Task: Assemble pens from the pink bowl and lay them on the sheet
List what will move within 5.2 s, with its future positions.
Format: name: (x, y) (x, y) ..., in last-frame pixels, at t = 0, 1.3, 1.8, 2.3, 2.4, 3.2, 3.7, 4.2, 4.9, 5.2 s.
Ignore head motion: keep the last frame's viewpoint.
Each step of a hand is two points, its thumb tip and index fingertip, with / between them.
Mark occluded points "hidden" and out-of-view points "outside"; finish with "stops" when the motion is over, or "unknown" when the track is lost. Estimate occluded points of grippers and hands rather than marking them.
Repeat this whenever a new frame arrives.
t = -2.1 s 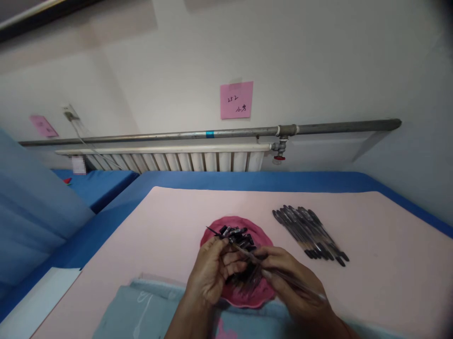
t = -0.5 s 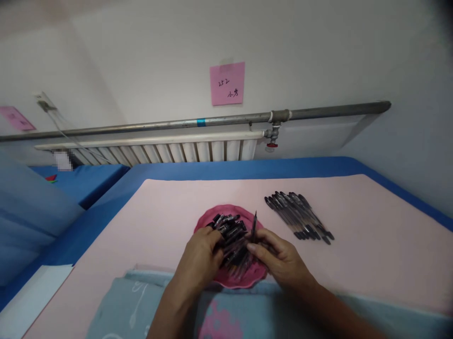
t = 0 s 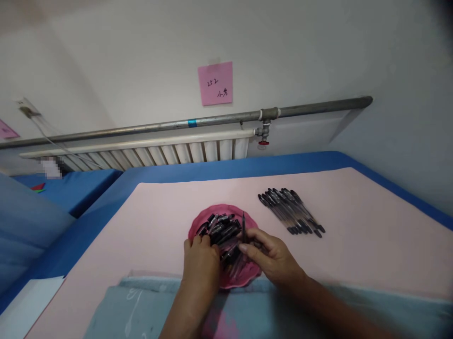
clear pen barrel with black grip: (244, 239) (231, 250) (232, 250) (232, 248) (232, 247) (241, 240) (249, 238) (248, 234) (247, 230) (248, 227)
left hand: (220, 254)/(223, 259) (213, 226)/(212, 227) (214, 228)/(210, 232) (209, 224)/(212, 220) (212, 226)/(215, 224) (219, 233)/(224, 239) (221, 249)/(229, 254) (228, 241)/(228, 240) (230, 235)/(225, 233) (229, 235)/(224, 232)
right hand: (241, 245)/(237, 243) (232, 256)/(224, 255) (233, 256)/(226, 256) unknown

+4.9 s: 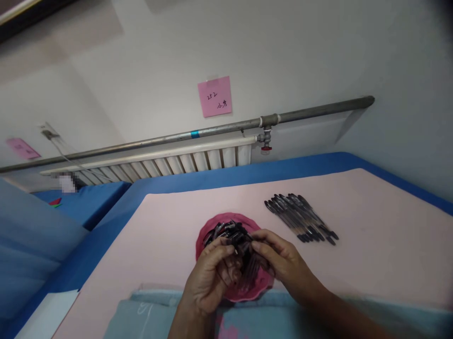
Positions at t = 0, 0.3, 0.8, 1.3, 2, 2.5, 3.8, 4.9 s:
clear pen barrel with black grip: (253, 240) (255, 237) (262, 235) (256, 240) (269, 237) (267, 241) (262, 240) (259, 238)
left hand: (236, 246)/(231, 243) (235, 245)/(230, 243) (246, 256)/(237, 254) (253, 261)/(250, 255) (233, 241)/(228, 240) (228, 236)/(229, 236) (230, 236)/(229, 235) (236, 241)/(230, 255)
right hand: (251, 241)/(248, 240) (253, 239)/(249, 238) (263, 228)/(264, 226) (258, 239)/(257, 235) (263, 239)/(263, 233) (261, 244)/(258, 237) (256, 243)/(254, 238) (257, 238)/(256, 235)

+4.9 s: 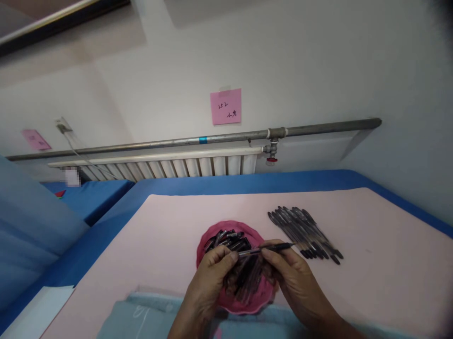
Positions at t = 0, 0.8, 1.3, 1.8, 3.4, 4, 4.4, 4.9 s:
clear pen barrel with black grip: (263, 250) (265, 268) (265, 269) (272, 269) (251, 267) (250, 267) (250, 264) (246, 263)
left hand: (240, 250)/(233, 264) (221, 236)/(242, 238) (234, 241)/(252, 244) (245, 253)/(246, 269) (232, 243)/(230, 242) (227, 240)/(225, 241) (222, 238)/(219, 241) (219, 238)/(217, 241)
right hand: (262, 248)/(261, 246) (248, 268)/(244, 266) (249, 272)/(245, 271) (249, 268)/(247, 268) (246, 268)/(241, 263) (249, 271)/(245, 266) (251, 266)/(244, 264) (249, 269)/(242, 260)

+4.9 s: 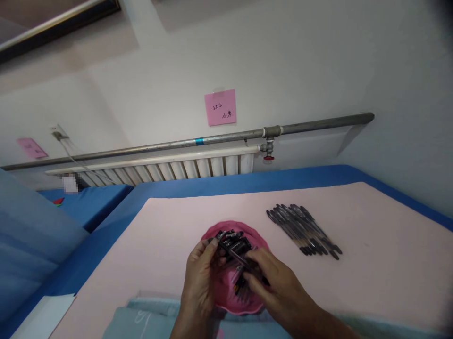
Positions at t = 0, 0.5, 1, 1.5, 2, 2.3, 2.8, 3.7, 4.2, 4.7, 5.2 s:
clear pen barrel with black grip: (245, 263) (243, 260) (252, 245) (254, 245) (249, 261) (250, 259) (277, 235) (288, 233) stops
clear and black pen cap: hidden hidden hidden (227, 240) (213, 231) (216, 232) (259, 216) (274, 218) stops
left hand: (218, 239)/(216, 242) (218, 239)/(215, 243) (226, 240)/(228, 237) (231, 245)/(232, 240) (215, 235)/(214, 234) (221, 239)/(219, 234) (233, 247)/(235, 242) (239, 272)/(243, 272) (240, 271)/(237, 268) (234, 269)/(235, 271) (239, 273)/(242, 275)
right hand: (248, 269)/(241, 261) (249, 268)/(241, 259) (256, 250)/(250, 250) (259, 246)/(253, 247) (254, 266)/(247, 266) (254, 265)/(247, 265) (280, 239)/(277, 241) (266, 253)/(263, 259) stops

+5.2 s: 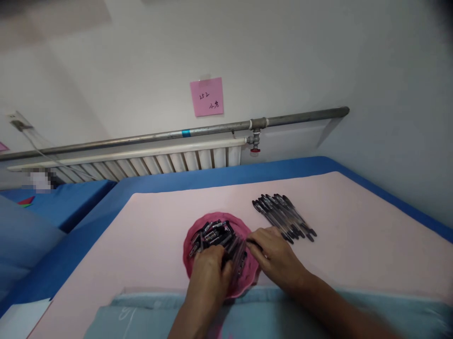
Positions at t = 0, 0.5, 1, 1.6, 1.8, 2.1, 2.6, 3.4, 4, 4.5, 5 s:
clear pen barrel with black grip: hidden hidden (252, 237) (252, 259) (247, 264) (242, 266) (244, 243) (246, 244) (246, 243) (248, 239) (246, 238)
thin black pen refill: hidden hidden hidden (205, 231) (198, 230) (202, 232) (244, 238) (246, 239) (247, 238) (248, 234) (247, 233)
left hand: (225, 261)/(228, 262) (233, 270)/(232, 267) (229, 257)/(231, 263) (207, 231)/(207, 230) (199, 227)/(198, 228) (203, 229)/(201, 229) (208, 232)/(213, 232) (222, 276)/(229, 276) (213, 265)/(223, 267) (230, 266)/(237, 260) unknown
right hand: (250, 240)/(246, 246) (250, 241)/(246, 246) (250, 238)/(244, 241) (240, 256)/(238, 261) (236, 264)/(234, 270) (235, 267)/(233, 273) (242, 249)/(239, 247) (243, 246)/(242, 242) (243, 246)/(243, 243) (243, 241)/(246, 238) (243, 242)/(246, 239)

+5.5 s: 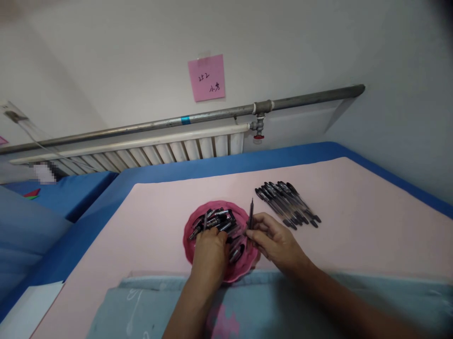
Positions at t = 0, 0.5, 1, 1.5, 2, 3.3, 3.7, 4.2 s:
clear pen barrel with black grip: (250, 225) (249, 226) (248, 227) (248, 227) (248, 229) (232, 238) (238, 245) (242, 242)
left hand: (227, 243)/(227, 242) (224, 241)/(225, 243) (223, 242)/(226, 240) (223, 242)/(228, 240) (224, 232)/(221, 234) (213, 228)/(213, 227) (217, 227)/(217, 232) (221, 225)/(222, 230)
right hand: (246, 230)/(247, 226) (246, 233)/(246, 228) (246, 233)/(245, 228) (246, 234)/(246, 231) (246, 234)/(244, 230) (243, 244)/(230, 237) (238, 249)/(226, 242) (238, 245)/(229, 239)

